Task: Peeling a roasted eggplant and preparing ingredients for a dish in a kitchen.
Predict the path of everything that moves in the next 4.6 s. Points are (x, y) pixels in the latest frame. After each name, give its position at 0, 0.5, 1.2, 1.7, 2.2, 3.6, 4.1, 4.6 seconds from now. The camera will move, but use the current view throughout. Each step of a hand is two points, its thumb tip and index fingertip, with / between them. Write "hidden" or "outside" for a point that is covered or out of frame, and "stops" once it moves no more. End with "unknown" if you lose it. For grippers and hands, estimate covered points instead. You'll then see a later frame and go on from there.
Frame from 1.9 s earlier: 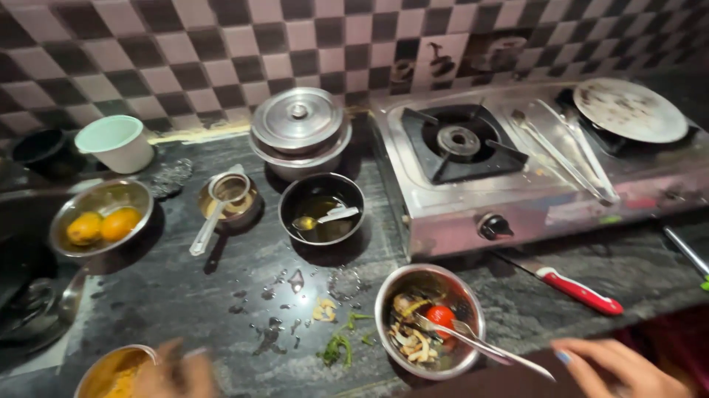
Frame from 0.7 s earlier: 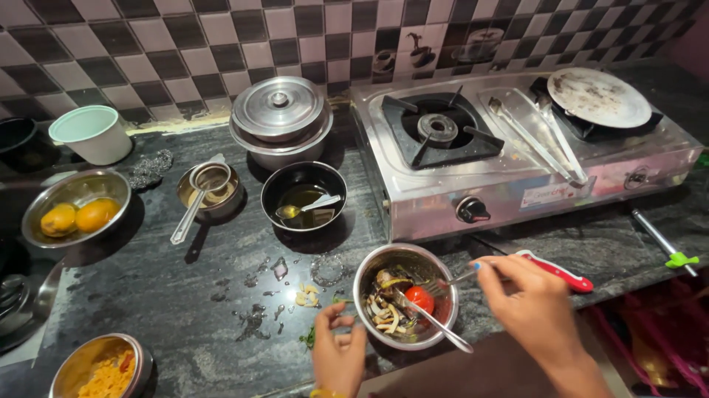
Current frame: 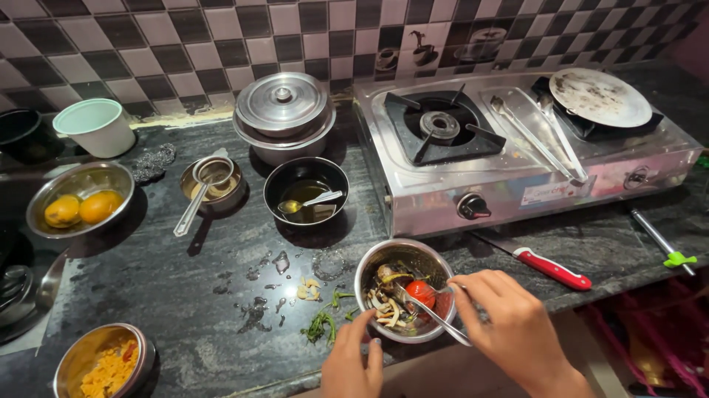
steel fork: (448, 290) (447, 279) (524, 286) (412, 313) (364, 315) (370, 305) (309, 318) (246, 331)
steel fork: (434, 316) (434, 316) (434, 316) (434, 316) (420, 299) (439, 304) (434, 253) (351, 246)
roasted red tomato: (420, 294) (421, 294) (451, 271) (389, 262) (384, 275) (389, 266) (330, 269) (270, 272)
left hand: (375, 342)/(371, 310) (378, 355)/(374, 310) (410, 351)/(411, 345) (430, 341)/(439, 339) (357, 334)/(371, 341) (361, 319)/(375, 325) unknown
right hand: (458, 292)/(458, 282) (464, 269)/(462, 261) (573, 289)/(563, 284) (485, 363)/(484, 347) (447, 336)/(436, 300) (473, 324)/(462, 293) (460, 263)/(447, 244) (403, 244)/(395, 235)

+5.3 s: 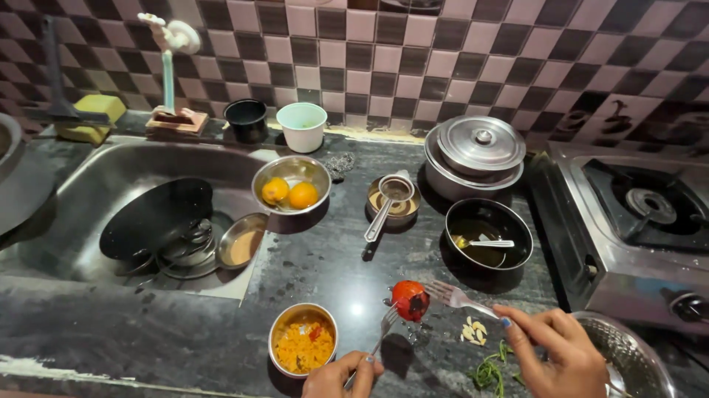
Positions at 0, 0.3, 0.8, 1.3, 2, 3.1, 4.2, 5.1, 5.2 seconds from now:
steel fork: (380, 338) (389, 333) (412, 329) (532, 373) (522, 384) (549, 360) outside stops
steel fork: (479, 307) (469, 310) (500, 303) (638, 392) outside outside outside outside outside
roasted red tomato: (410, 300) (420, 297) (441, 291) (572, 349) (563, 368) (604, 396) outside stops
left hand: (367, 359)/(373, 361) (374, 356)/(381, 358) (398, 355)/(402, 354) (512, 389)/(512, 397) outside (540, 368)/(521, 372) outside stops
right hand: (504, 327)/(499, 311) (498, 332)/(495, 312) (535, 329)/(532, 306) outside outside outside outside outside outside

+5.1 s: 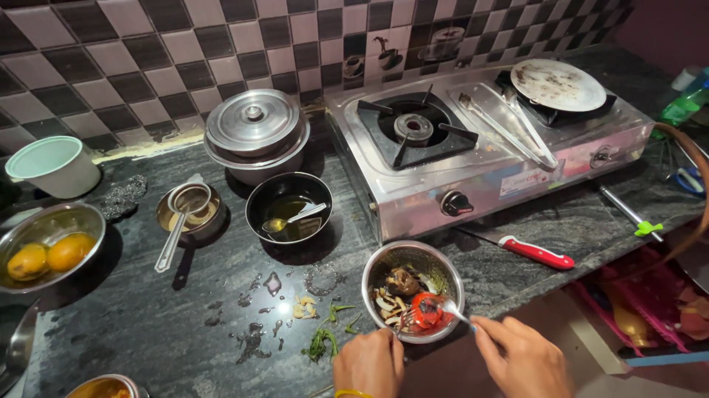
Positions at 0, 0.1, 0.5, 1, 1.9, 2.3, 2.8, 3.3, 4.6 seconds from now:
steel fork: (400, 324) (401, 324) (384, 323) (381, 301) (386, 310) (385, 310) (385, 308) hidden (391, 319)
steel fork: (459, 315) (468, 328) (443, 293) (436, 292) (441, 292) (434, 286) (432, 285) (440, 288) (451, 260)
small roasted eggplant: (403, 282) (403, 282) (403, 282) (403, 282) (403, 282) (403, 282) (403, 282) (403, 282) (422, 289)
left hand: (396, 338)/(388, 343) (396, 338)/(388, 343) (384, 330)/(377, 334) (385, 308)/(377, 322) (385, 313)/(376, 328) (383, 316)/(376, 326) (382, 317)/(377, 330) (402, 321)/(403, 327) (376, 333)/(381, 331)
right hand: (479, 330)/(481, 318) (487, 340)/(488, 325) (459, 307)/(457, 297) (452, 304)/(448, 289) (457, 300)/(452, 287) (447, 292)/(445, 282) (444, 288)/(440, 275) (452, 289)/(448, 278) (441, 286)/(441, 272)

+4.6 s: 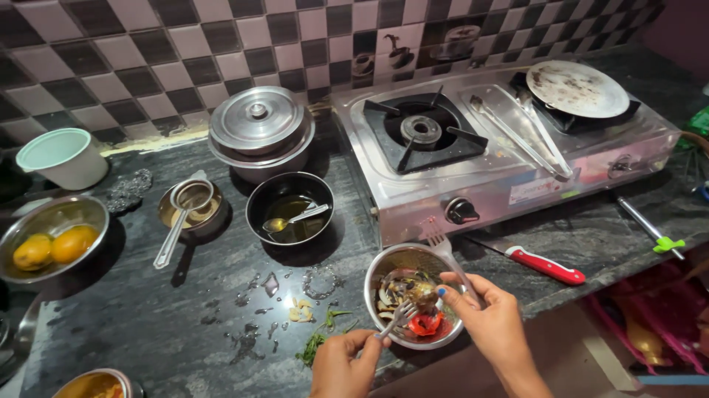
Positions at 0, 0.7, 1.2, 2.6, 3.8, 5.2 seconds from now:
steel fork: (392, 324) (377, 315) hidden hidden hidden (388, 319)
steel fork: (455, 266) (463, 253) (441, 256) (352, 311) stops
small roasted eggplant: (424, 295) (439, 283) (420, 285) (223, 303) (178, 286) (213, 300)
left hand: (376, 337)/(381, 335) (373, 318)/(369, 316) (430, 291)/(424, 278) (187, 294)/(190, 286) (166, 273)/(161, 259) (194, 280)/(208, 270)
right hand: (444, 292)/(445, 278) (456, 267)/(457, 262) (437, 275)/(433, 272) (338, 319)/(334, 302) (205, 291)/(203, 267) (223, 320)/(226, 292)

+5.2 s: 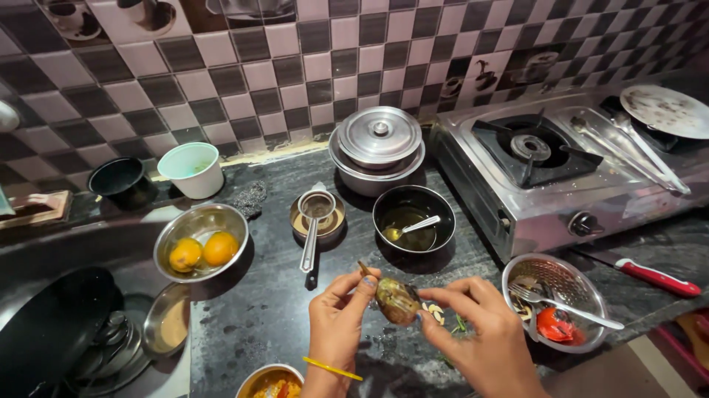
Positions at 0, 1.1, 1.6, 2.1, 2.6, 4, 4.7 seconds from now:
small roasted eggplant: (397, 300) (400, 311) (370, 324) (361, 327) (359, 334) stops
left hand: (372, 281)/(376, 273) (390, 301)/(393, 291) (353, 320)/(354, 314) (343, 335)/(342, 329) (348, 347)/(346, 338) (347, 346)/(345, 340) (349, 351)/(349, 348)
right hand: (426, 317)/(426, 291) (439, 316)/(439, 308) (403, 328)/(403, 321) (396, 322)/(396, 309) (369, 329)/(365, 316) (399, 321)/(398, 312) (375, 335)/(376, 311)

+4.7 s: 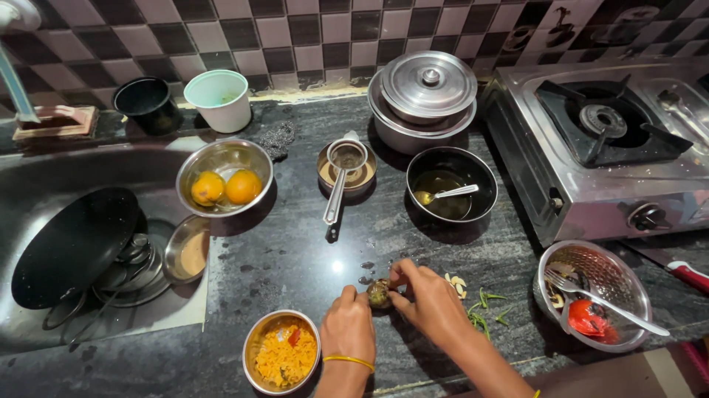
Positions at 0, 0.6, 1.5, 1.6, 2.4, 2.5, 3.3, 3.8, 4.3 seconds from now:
right hand: (392, 296)/(396, 274) (407, 283)/(410, 269) (391, 299)/(392, 284) (400, 283)/(404, 269) (399, 305)/(399, 293) (396, 303)/(399, 292) (412, 287)/(419, 278) (413, 289)/(409, 281) (401, 301)/(397, 283)

